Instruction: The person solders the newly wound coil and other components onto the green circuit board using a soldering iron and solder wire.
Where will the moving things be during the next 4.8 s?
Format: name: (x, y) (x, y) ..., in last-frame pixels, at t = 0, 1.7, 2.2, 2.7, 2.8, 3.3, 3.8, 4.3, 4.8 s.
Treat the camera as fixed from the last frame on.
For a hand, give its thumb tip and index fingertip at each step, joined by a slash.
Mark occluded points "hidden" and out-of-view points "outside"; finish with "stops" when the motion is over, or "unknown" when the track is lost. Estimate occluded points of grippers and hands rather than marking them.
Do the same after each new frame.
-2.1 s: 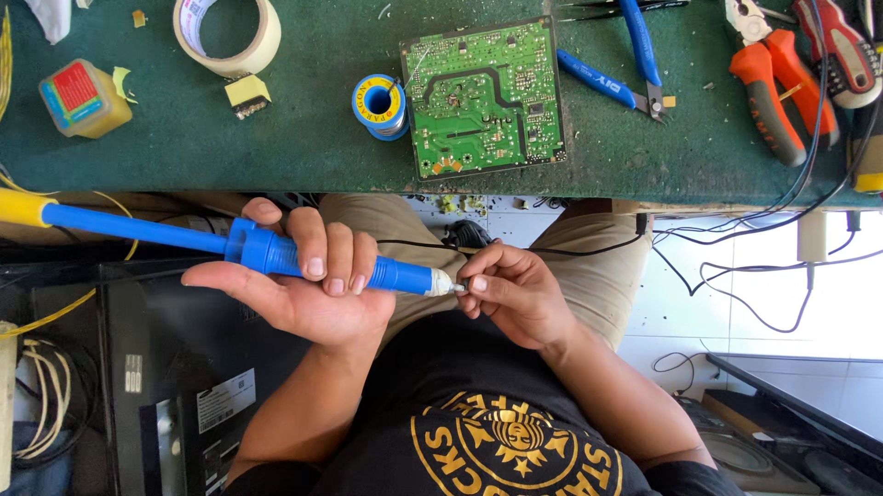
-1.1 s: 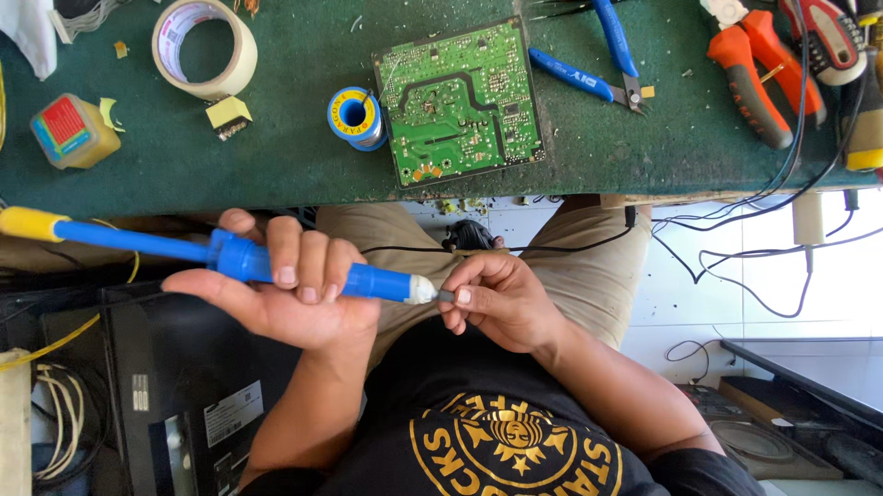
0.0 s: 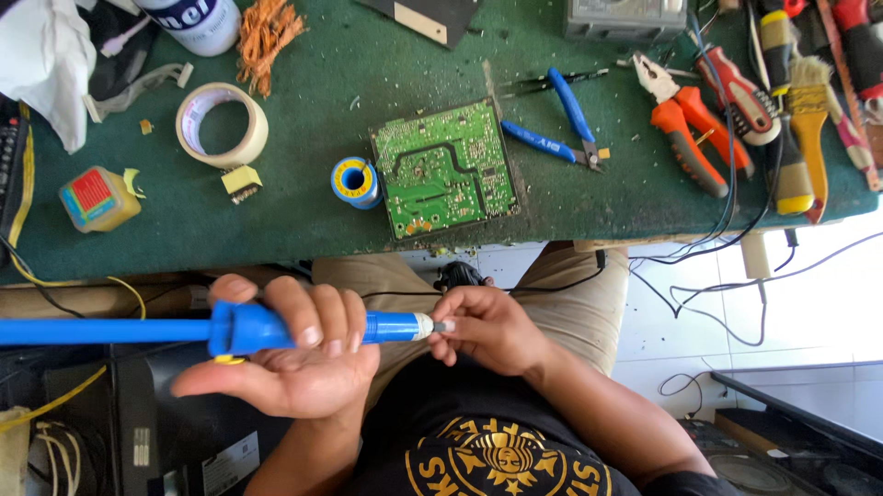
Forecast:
blue and yellow desoldering pump: (232, 331) hidden (315, 218) (351, 222) (351, 228) (354, 236) (356, 246) (297, 224) (300, 119)
teal-handled soldering iron: hidden outside outside (748, 257) (753, 320) (557, 255) (566, 253) (561, 255) (552, 250)
right hand: (442, 327)/(435, 322) outside unknown

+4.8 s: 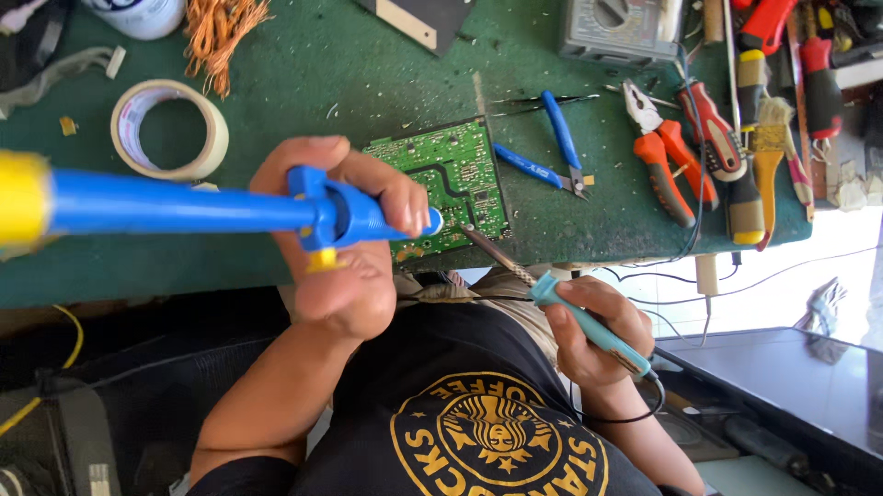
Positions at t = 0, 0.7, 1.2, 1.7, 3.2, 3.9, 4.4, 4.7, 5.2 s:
blue and yellow desoldering pump: (320, 215) (383, 194) (414, 213) (455, 296) (311, 259) (360, 256) (367, 253) (371, 253) (356, 247)
teal-handled soldering iron: (548, 289) (545, 289) (547, 292) (727, 289) (561, 306) (545, 301) stops
blue spool of solder wire: (327, 207) (327, 207) (327, 207) (327, 207) (376, 282) (412, 274) (417, 273) (418, 272) (405, 265)
left hand: (308, 315)/(338, 161) (394, 262)/(399, 146) (426, 275)/(430, 164) (470, 363)/(459, 276) (370, 298)/(335, 243) (413, 293)/(373, 246) (417, 291)/(374, 244) (419, 290)/(376, 244) (406, 284)/(360, 231)
right hand: (558, 307)/(565, 291) (555, 305)/(562, 293) (560, 309)/(569, 296) (774, 340)/(747, 305) (579, 323)/(586, 313) (560, 316)/(567, 306) stops

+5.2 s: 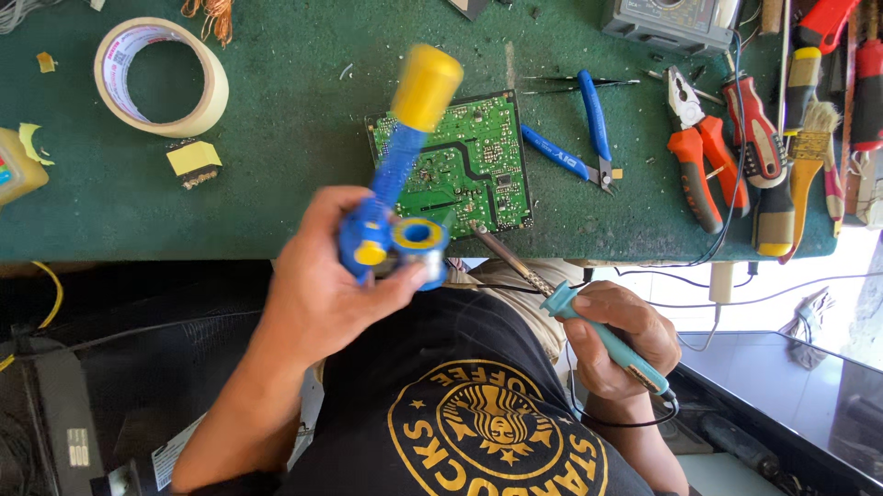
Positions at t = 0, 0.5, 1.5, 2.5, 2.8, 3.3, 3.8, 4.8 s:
blue and yellow desoldering pump: (370, 227) (236, 183) (364, 244) (414, 231) (417, 225) (361, 284) (519, 357) (268, 193)
teal-handled soldering iron: (561, 300) (573, 298) (561, 294) (561, 296) (563, 297) (703, 344) (657, 356) (622, 302)
blue spool of solder wire: (419, 251) (307, 185) hidden (328, 199) (328, 199) (328, 199) (328, 199) (317, 212)
left hand: (421, 272)/(375, 210) (321, 215)/(229, 158) (355, 361)/(373, 174) (438, 299)/(426, 174) (446, 276)/(434, 173) (366, 422)/(375, 202) (535, 449)/(504, 341) (334, 226)/(273, 183)
right hand: (575, 321)/(584, 307) (586, 316)/(593, 305) (577, 313)/(581, 303) (574, 312)/(581, 305) (574, 313)/(581, 306) (694, 361)/(702, 336) (735, 438)/(703, 379) (651, 331)/(652, 311)

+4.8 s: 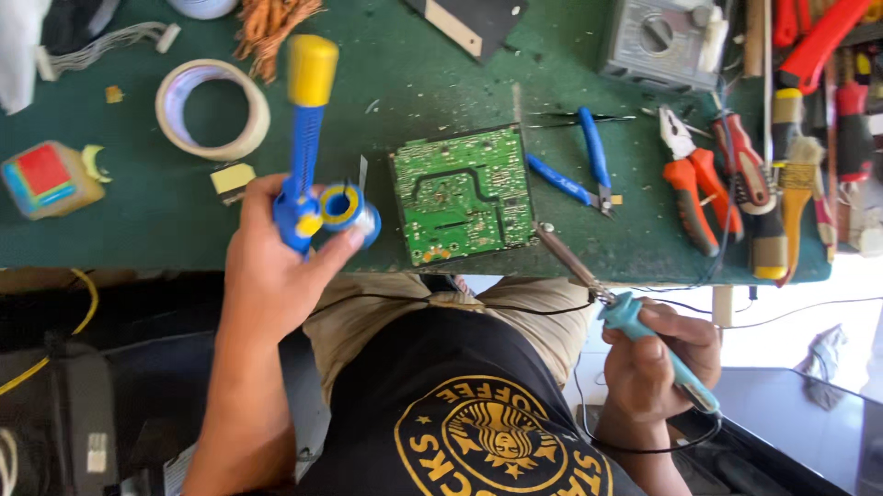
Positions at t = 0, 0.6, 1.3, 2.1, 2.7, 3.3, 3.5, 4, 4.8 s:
blue and yellow desoldering pump: (298, 207) (394, 230) (399, 229) (397, 228) (275, 185) (269, 210) (335, 206) (385, 206) (399, 204)
teal-handled soldering iron: (622, 314) (574, 307) (568, 300) stops
blue spool of solder wire: (349, 215) (439, 254) (440, 253) (437, 252) (314, 185) stops
left hand: (355, 237)/(302, 198) (443, 276)/(406, 234) (446, 276)/(410, 232) (443, 269)/(404, 229) (325, 211)/(260, 172) (222, 309)/(309, 177) (317, 291)/(357, 157) (388, 272)/(401, 157) (409, 274)/(418, 157)
right hand: (650, 341)/(652, 323) (592, 325)/(594, 314) (586, 319)/(588, 306) (584, 316)/(587, 304) stops

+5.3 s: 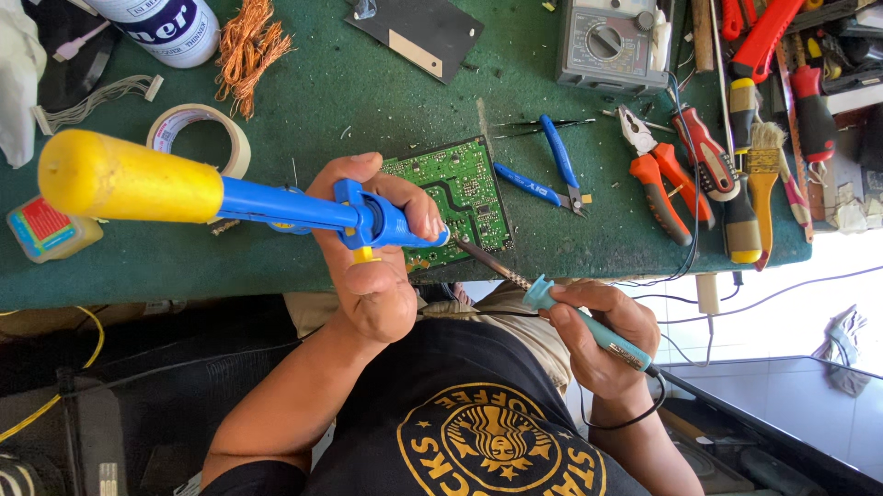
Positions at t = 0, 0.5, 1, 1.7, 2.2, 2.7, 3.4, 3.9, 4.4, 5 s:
blue and yellow desoldering pump: (356, 216) (364, 218) (356, 243) (525, 374) (336, 276) (162, 255) (240, 254) (237, 249) (197, 253) (252, 224)
teal-handled soldering iron: (541, 293) (541, 294) (627, 305) (571, 357) (630, 322) (581, 318) (502, 291) (489, 281) (540, 296) (558, 317)
blue spool of solder wire: (287, 225) (287, 225) (287, 225) (287, 225) (287, 225) (287, 225) (287, 225) (287, 225) (287, 225) (301, 210)
left hand: (361, 278)/(375, 172) (367, 281)/(383, 172) (376, 267)/(371, 196) (545, 449)/(520, 365) (372, 308)/(356, 257) (106, 288)/(181, 229) (182, 288)/(253, 232) (192, 284)/(262, 225) (258, 239)/(226, 230) (314, 232)/(259, 200)
right hand: (561, 307)/(560, 298) (560, 307)/(560, 297) (650, 331)/(649, 313) (630, 396)/(618, 364) (653, 345)/(660, 336) (594, 344)/(605, 332) (474, 332)/(508, 320) (458, 324)/(487, 311) (536, 330)/(543, 322) (570, 335)/(578, 322)

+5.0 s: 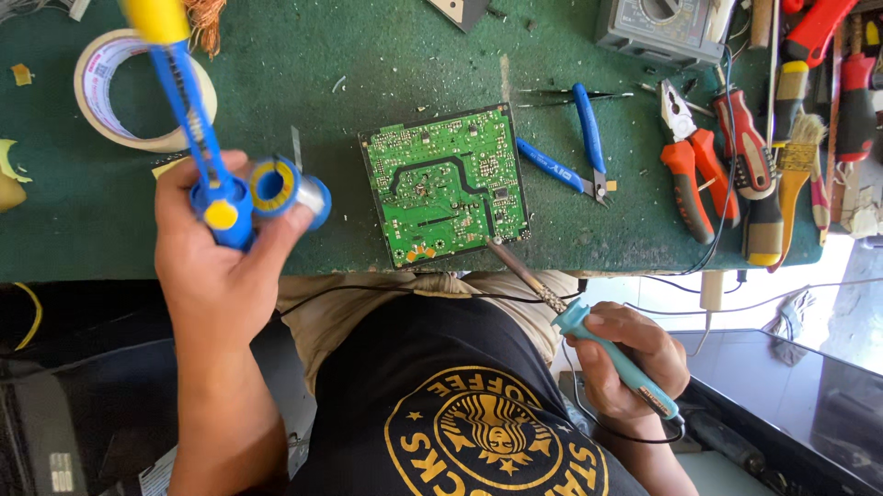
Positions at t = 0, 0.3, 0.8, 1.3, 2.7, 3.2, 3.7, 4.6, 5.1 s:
blue and yellow desoldering pump: (221, 197) (321, 249) (398, 256) (414, 252) (413, 247) (407, 245) (394, 243) (250, 161) (142, 214)
blue spool of solder wire: (290, 193) (383, 273) (435, 277) (447, 273) (447, 267) (445, 261) (435, 260) (287, 169) (286, 178)
left hand: (300, 209)/(229, 166) (390, 295)/(353, 222) (445, 300)/(408, 230) (457, 294)/(421, 226) (460, 288)/(424, 221) (458, 284)/(415, 217) (448, 282)/(404, 216) (300, 190)/(234, 141) (63, 283)/(196, 164)

